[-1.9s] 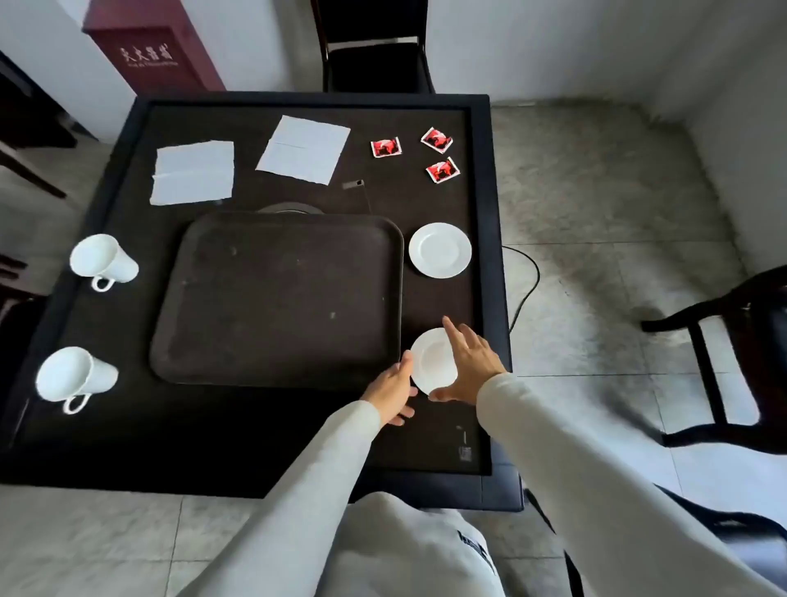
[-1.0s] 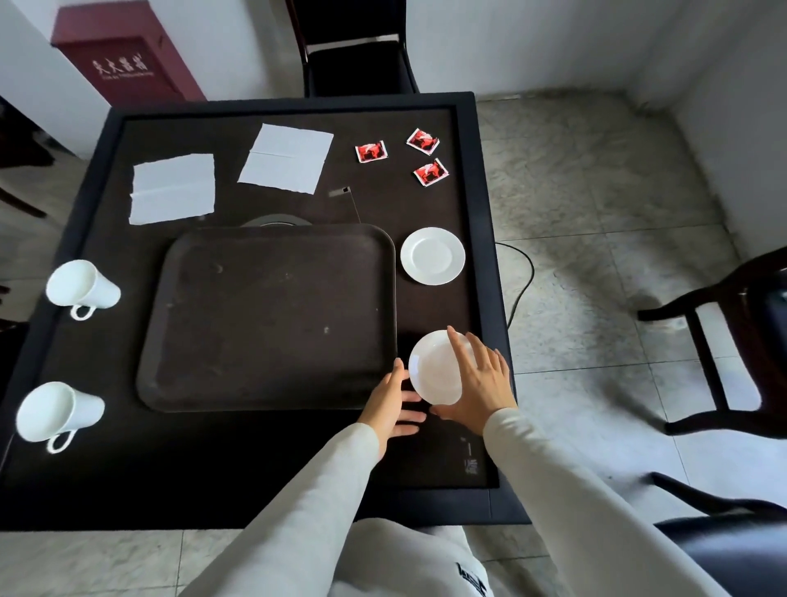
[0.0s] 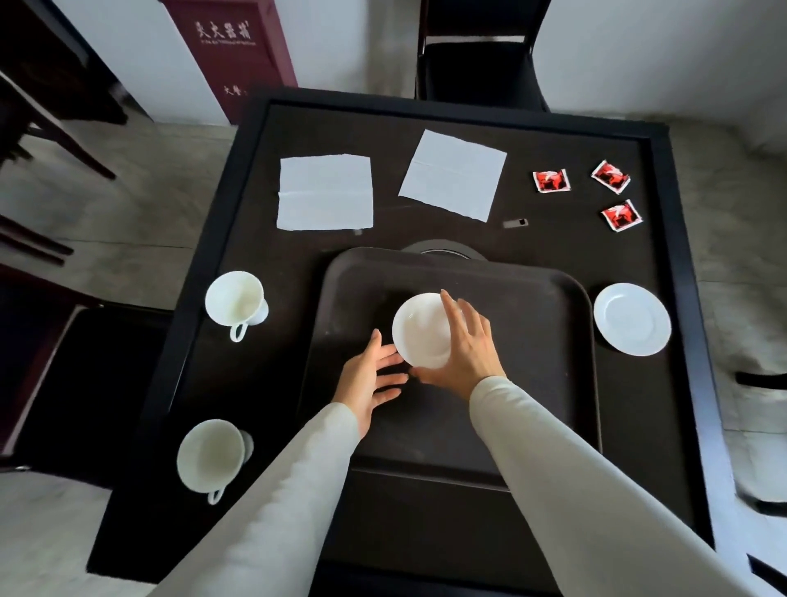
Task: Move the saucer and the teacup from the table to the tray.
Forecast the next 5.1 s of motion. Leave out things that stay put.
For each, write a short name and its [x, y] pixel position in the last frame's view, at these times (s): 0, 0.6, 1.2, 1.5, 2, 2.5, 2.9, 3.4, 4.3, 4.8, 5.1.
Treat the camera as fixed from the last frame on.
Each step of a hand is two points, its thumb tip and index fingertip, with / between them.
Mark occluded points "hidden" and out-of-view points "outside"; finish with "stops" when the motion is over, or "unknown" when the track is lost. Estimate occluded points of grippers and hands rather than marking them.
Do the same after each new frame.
white saucer: [427, 330] [388, 304] stops
white saucer: [632, 319] [632, 319] [632, 319] [632, 319] [632, 319] [632, 319] [632, 319] [627, 316] [627, 317] [574, 313] [546, 314]
left hand: [378, 333]/[401, 346] [339, 317]/[359, 323] [345, 326]/[363, 333] [386, 338]/[400, 344] [524, 338]/[532, 347] [620, 335]/[609, 341] [630, 327]/[617, 326] [625, 322]/[614, 322] [617, 322]/[594, 321] [546, 318]/[549, 323] [511, 317]/[522, 326]
right hand: [413, 373]/[445, 291] [373, 341]/[404, 267] [369, 346]/[403, 265] [407, 353]/[444, 277] [557, 348]/[607, 285] [634, 346]/[683, 282] [625, 348]/[668, 273] [619, 355]/[653, 275] [616, 358]/[651, 280] [564, 355]/[597, 278] [537, 356]/[563, 279]

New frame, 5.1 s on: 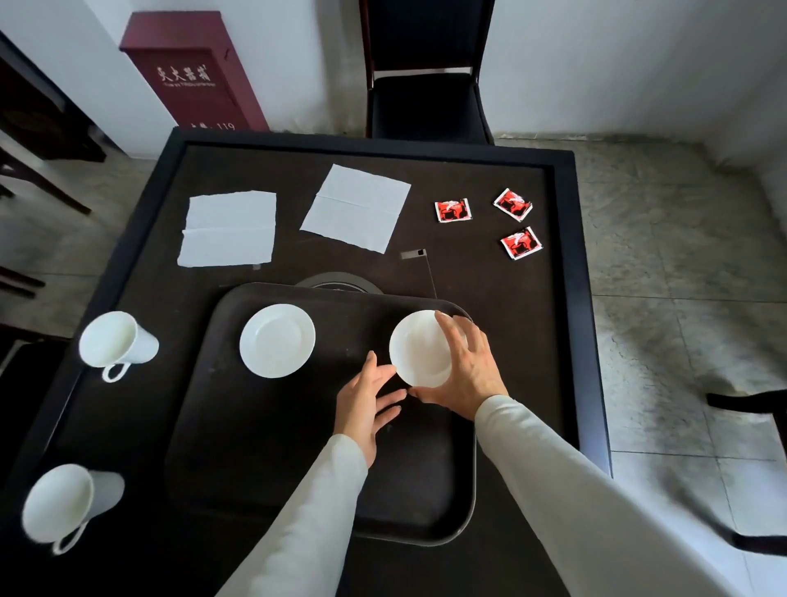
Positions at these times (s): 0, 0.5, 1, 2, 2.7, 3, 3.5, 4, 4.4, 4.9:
white saucer: [424, 348] [400, 353] [399, 356] stops
left hand: [371, 355]/[392, 363] [347, 362]/[368, 369] [349, 368]/[369, 374] [366, 385]/[371, 386] [321, 375]/[321, 366] [240, 375]/[248, 368] [88, 405]/[103, 398] [38, 479]/[59, 462] [33, 484]/[57, 479] [24, 493]/[52, 482]
right hand: [412, 393]/[439, 313] [388, 397]/[414, 318] [388, 399]/[414, 320] [403, 408]/[433, 320] [354, 405]/[391, 320] [273, 416]/[317, 327] [97, 499]/[150, 390] [27, 559]/[110, 461] [44, 563]/[99, 484] [55, 552]/[98, 479]

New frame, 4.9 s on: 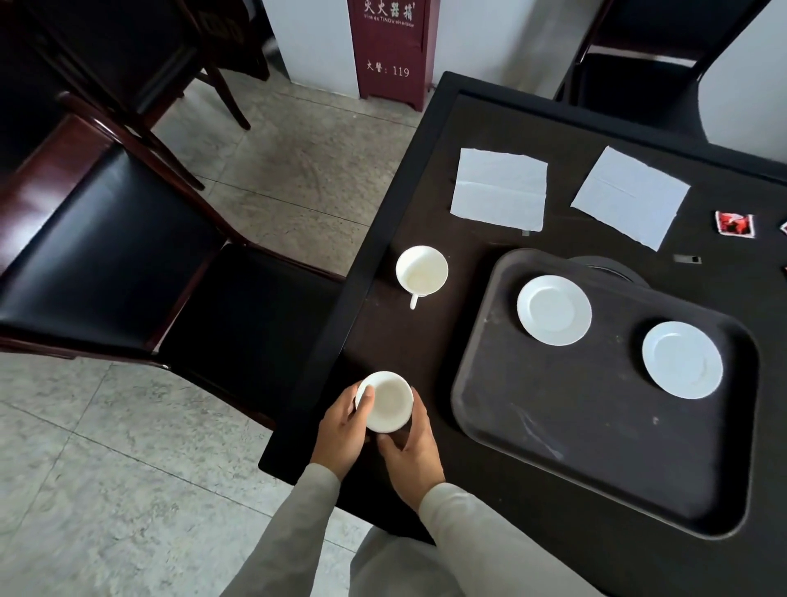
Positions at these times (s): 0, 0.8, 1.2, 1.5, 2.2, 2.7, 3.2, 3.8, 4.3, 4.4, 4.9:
white teacup: [384, 402] [488, 363] [543, 338] [563, 315] [574, 303] stops
left hand: [370, 386]/[377, 383] [470, 348]/[473, 337] [525, 319]/[531, 312] [541, 304]/[545, 303] [548, 294]/[556, 293] [548, 293]/[548, 292] [550, 293]/[554, 291] [550, 294]/[548, 292] [497, 288]/[502, 294] [480, 285]/[485, 294] [387, 257]/[407, 261]
right hand: [382, 442]/[406, 390] [473, 396]/[515, 351] [523, 362]/[570, 328] [545, 343]/[590, 310] [557, 331]/[598, 298] [559, 330]/[599, 296] [558, 328]/[600, 295] [556, 325]/[600, 295] [572, 338]/[635, 306] [574, 338]/[639, 307] [502, 313]/[556, 262]

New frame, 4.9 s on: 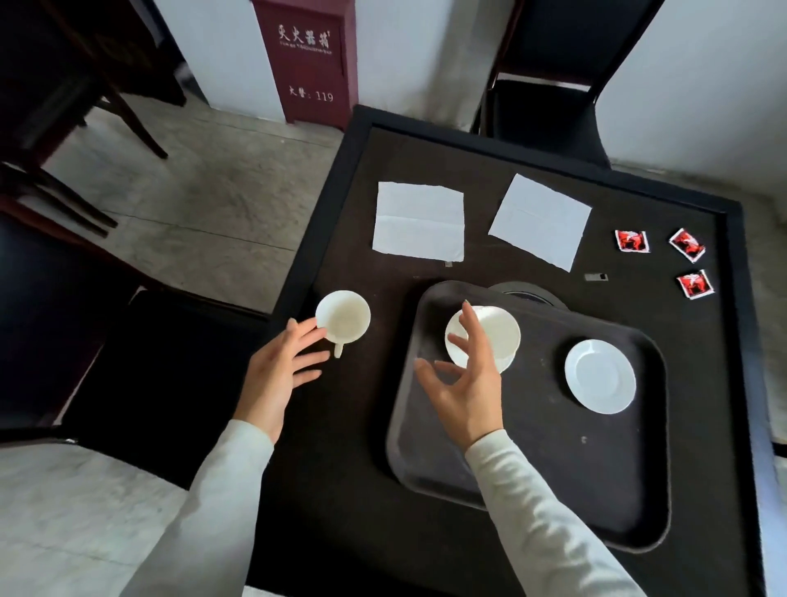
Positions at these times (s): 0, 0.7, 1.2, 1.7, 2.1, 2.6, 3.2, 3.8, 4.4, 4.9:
white teacup: [343, 318] [343, 318] [341, 317] [342, 317] [358, 318] [418, 345] [526, 413] [619, 419] [648, 394] [641, 378]
left hand: [292, 318]/[316, 316] [300, 314]/[302, 308] [313, 323]/[317, 311] [312, 322]/[316, 313] [323, 324]/[333, 312] [386, 357]/[394, 341] [498, 428]/[489, 398] [602, 422]/[592, 411] [645, 398]/[620, 381] [639, 386]/[615, 366]
right hand: [419, 362]/[465, 305] [326, 354]/[374, 299] [326, 351]/[370, 302] [334, 352]/[368, 302] [356, 355]/[385, 301] [415, 384]/[442, 325] [517, 454]/[546, 385] [604, 452]/[632, 399] [634, 423]/[661, 382] [629, 407]/[649, 367]

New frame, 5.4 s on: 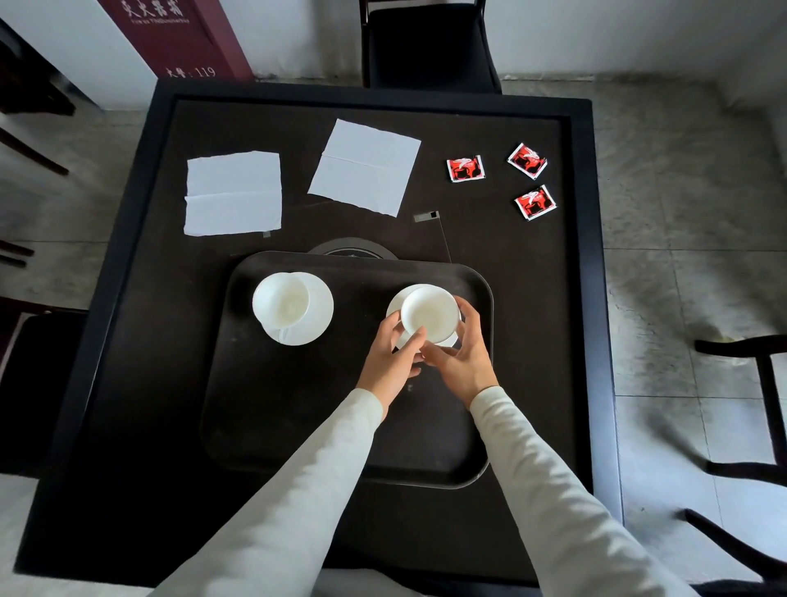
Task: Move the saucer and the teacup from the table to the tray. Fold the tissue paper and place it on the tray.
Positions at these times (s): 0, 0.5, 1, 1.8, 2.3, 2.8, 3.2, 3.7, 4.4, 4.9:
white tissue paper: [234, 193] [234, 193] [234, 193] [234, 193] [234, 193] [234, 193] [233, 193] [228, 192] [205, 183] [183, 190]
left hand: [423, 327]/[408, 309] [424, 335]/[401, 312] [422, 353]/[399, 326] [208, 291]/[214, 277] [162, 222]/[167, 208] [193, 201]/[197, 182] [193, 198]/[198, 190] [191, 195]/[192, 193] [162, 182]/[161, 181] [137, 173]/[119, 159]
right hand: [419, 346]/[448, 301] [415, 346]/[456, 299] [439, 362]/[485, 306] [328, 287]/[344, 244] [267, 217]/[271, 193] [268, 190]/[267, 172] [274, 188]/[273, 186] [270, 183]/[270, 181] [260, 166]/[257, 163] [257, 184]/[249, 178]

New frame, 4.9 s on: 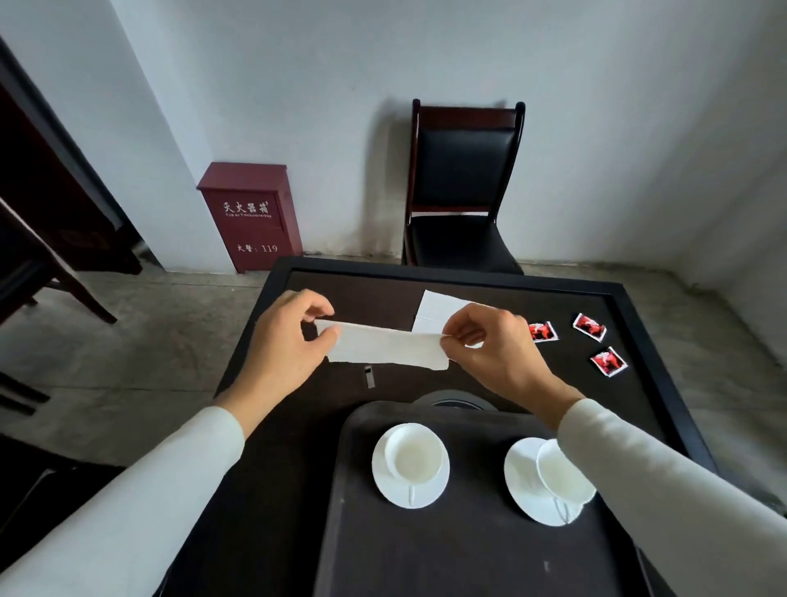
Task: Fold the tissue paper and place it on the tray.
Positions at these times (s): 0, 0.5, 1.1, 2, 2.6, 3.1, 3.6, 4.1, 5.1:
white tissue paper: [384, 346] [518, 580] outside outside outside outside outside outside hidden
left hand: [334, 330]/[332, 320] [495, 517]/[492, 527] outside outside outside/[368, 591] outside/[345, 589] [315, 594]/[314, 589] [337, 430]/[341, 429] [434, 321]/[437, 313]
right hand: [446, 343]/[447, 338] outside outside [488, 596]/outside outside/[461, 577] [462, 596]/[465, 569] [490, 574]/[492, 550] [503, 461]/[497, 449] [491, 333]/[491, 323]

